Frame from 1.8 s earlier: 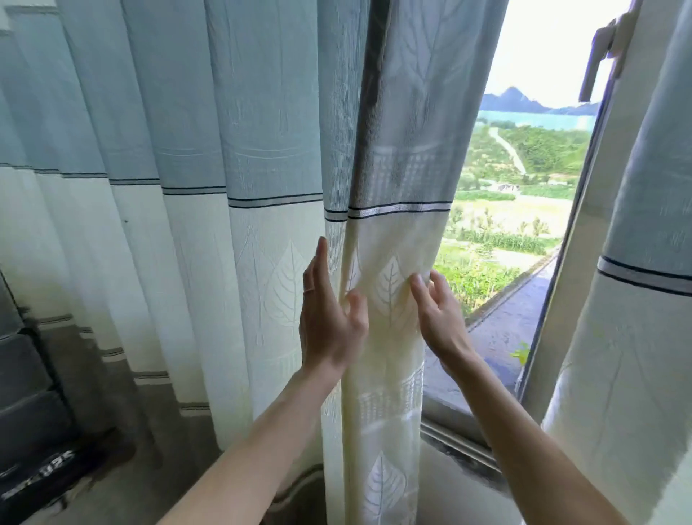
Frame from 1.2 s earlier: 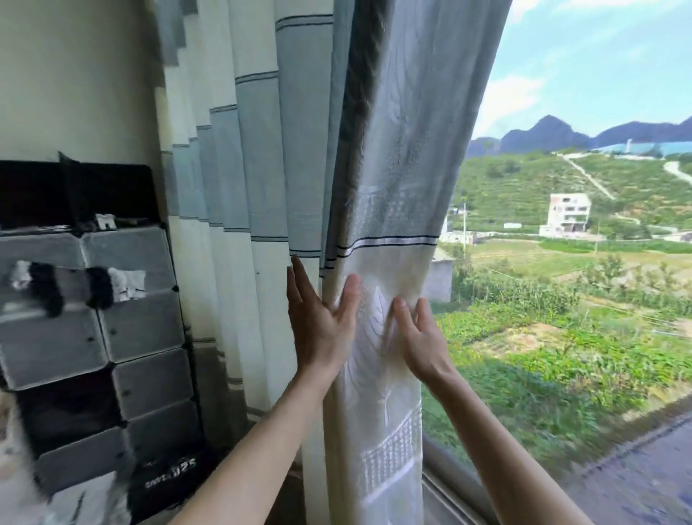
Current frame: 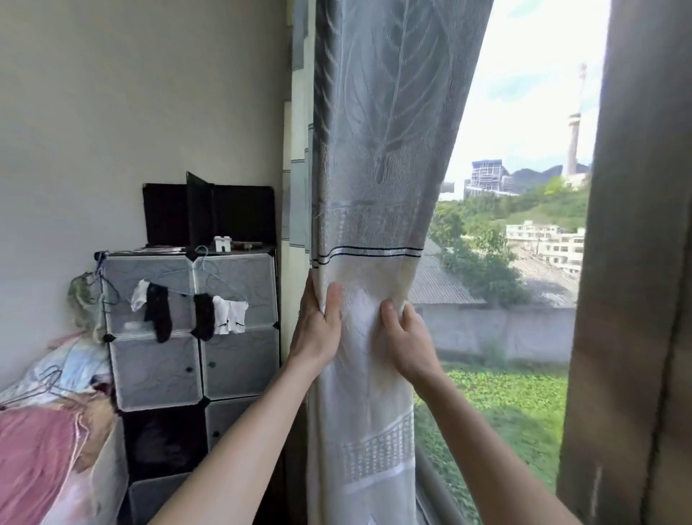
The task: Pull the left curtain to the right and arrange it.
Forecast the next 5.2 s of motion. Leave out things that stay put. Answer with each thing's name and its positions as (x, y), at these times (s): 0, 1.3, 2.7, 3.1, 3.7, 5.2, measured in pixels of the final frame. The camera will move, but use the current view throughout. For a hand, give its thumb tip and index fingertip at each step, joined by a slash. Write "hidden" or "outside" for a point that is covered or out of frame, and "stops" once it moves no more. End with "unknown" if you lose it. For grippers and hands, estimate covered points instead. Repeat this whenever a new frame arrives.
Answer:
blue and cream leaf-pattern curtain: (365, 254) (308, 233) stops
left hand: (335, 281)/(313, 273) (290, 241)/(285, 241) (295, 232)/(290, 234) (297, 235)/(292, 236) (291, 239)/(288, 239) (293, 220)/(287, 204)
right hand: (386, 301)/(381, 316) (312, 250)/(311, 257) (310, 237)/(310, 238) (311, 236)/(314, 237) (306, 236)/(311, 237) (308, 218)/(318, 205)

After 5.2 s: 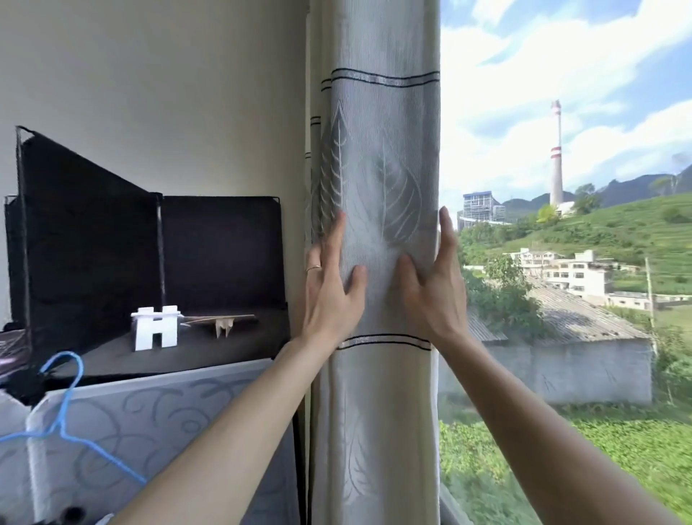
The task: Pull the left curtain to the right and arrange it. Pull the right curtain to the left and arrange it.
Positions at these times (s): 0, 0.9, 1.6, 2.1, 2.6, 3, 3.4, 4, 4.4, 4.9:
blue and cream leaf-pattern curtain: (376, 292) (345, 236) (336, 231) (327, 229) (331, 248) (338, 269) (341, 299) (347, 365) (347, 365) hidden
left hand: (360, 263)/(341, 209) (335, 230)/(329, 203) (325, 224)/(320, 204) (315, 223)/(311, 204) (320, 235)/(315, 212) (323, 280)/(319, 247) (327, 329)/(327, 299) (413, 476)/(421, 451) outside unknown
right hand: (406, 254)/(447, 207) (355, 223)/(366, 200) (342, 218)/(351, 201) (330, 218)/(338, 203) (335, 232)/(344, 215) (346, 281)/(354, 254) (363, 345)/(361, 324) (450, 508)/(447, 461) unknown

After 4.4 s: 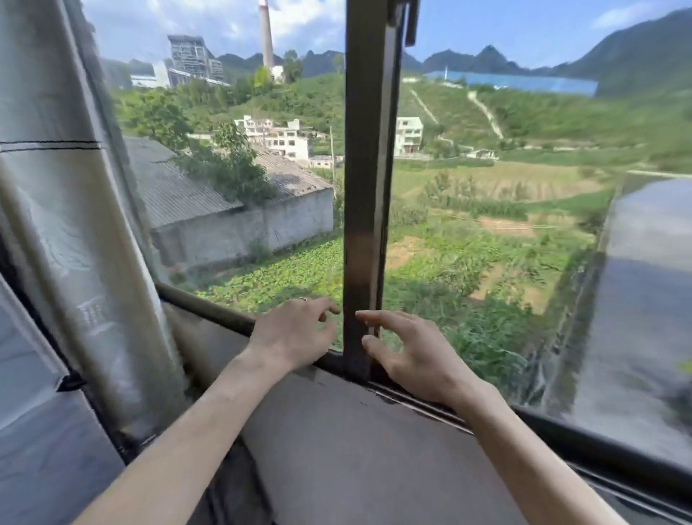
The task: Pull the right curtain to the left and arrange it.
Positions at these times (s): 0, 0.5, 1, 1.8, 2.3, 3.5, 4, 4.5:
left hand: (338, 316)/(343, 307) outside unknown
right hand: (365, 339)/(357, 312) outside unknown

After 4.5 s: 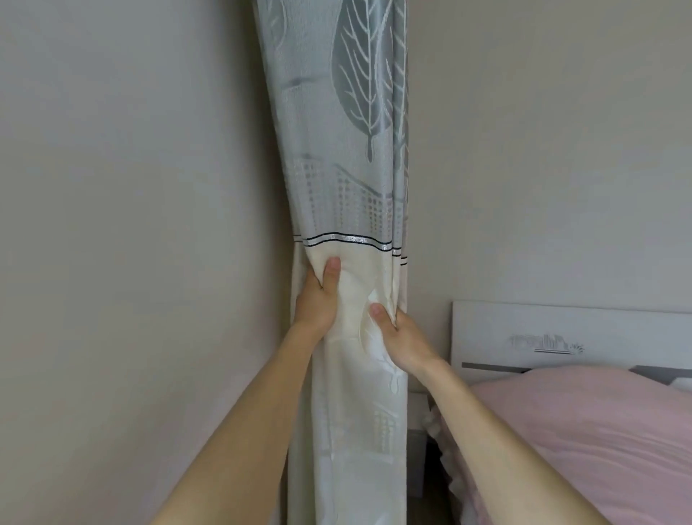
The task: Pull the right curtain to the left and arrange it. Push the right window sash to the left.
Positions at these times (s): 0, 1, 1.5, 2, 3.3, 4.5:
blue and cream leaf-pattern curtain: (351, 249) (386, 225) (389, 231) (367, 255) hidden hidden
left hand: (334, 254)/(332, 254) (376, 230)/(368, 231) (378, 243)/(367, 242) (347, 309)/(329, 318) unknown
right hand: (374, 301)/(379, 299) (398, 252)/(391, 258) (398, 260)/(400, 274) (375, 322)/(387, 323) unknown

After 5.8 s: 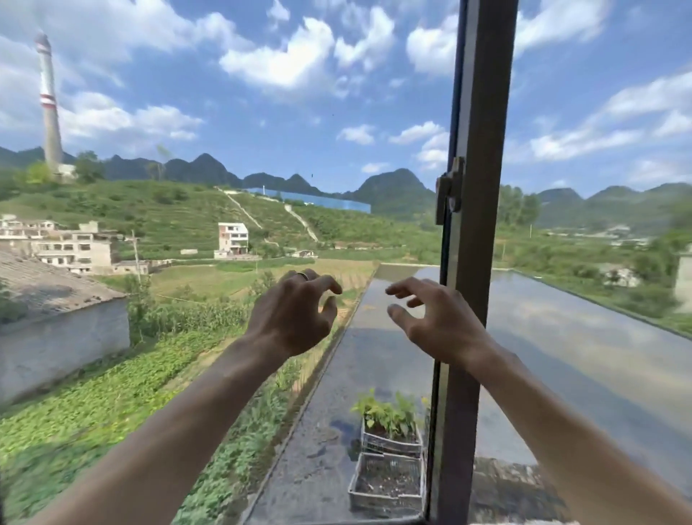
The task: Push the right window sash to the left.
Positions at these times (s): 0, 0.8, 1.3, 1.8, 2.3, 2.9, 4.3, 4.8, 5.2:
dark-framed sliding window sash: (249, 249) (249, 249) (249, 249) (249, 249) (249, 249) (249, 249) (249, 249) (178, 291) (247, 290)
metal window latch: (450, 189) (454, 181) (455, 180) (452, 178) (453, 153) (455, 183) stops
left hand: (334, 295)/(339, 285) (364, 232)/(364, 191) (363, 232)/(364, 189) (363, 232)/(364, 189) (364, 232)/(366, 190) (305, 314)/(313, 270) outside outside (54, 372)/(80, 363)
right hand: (389, 306)/(385, 291) (442, 219)/(455, 177) (439, 218)/(448, 188) (452, 167)/(457, 166) (447, 150)/(446, 154) (353, 323)/(350, 278) outside (8, 401)/(18, 349) (82, 403)/(93, 350)

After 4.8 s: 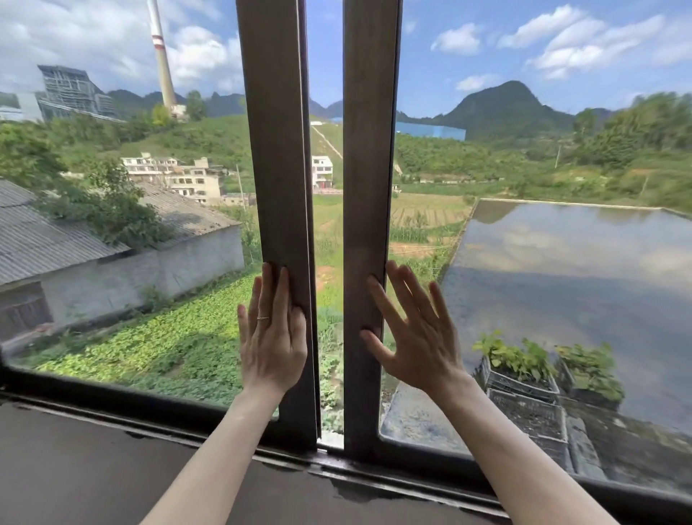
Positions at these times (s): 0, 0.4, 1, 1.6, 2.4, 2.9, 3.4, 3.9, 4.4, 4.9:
dark-framed sliding window sash: (530, 217) (624, 218) outside outside outside outside outside outside outside hidden
left hand: (296, 310)/(280, 268) (414, 300)/(421, 292) (567, 315)/(571, 317) outside outside outside outside outside (633, 404)/(624, 387) (406, 381)/(400, 361)
right hand: (367, 322)/(377, 272) (436, 334)/(450, 280) (575, 390)/(631, 332) outside outside outside outside outside outside (478, 399)/(460, 373)

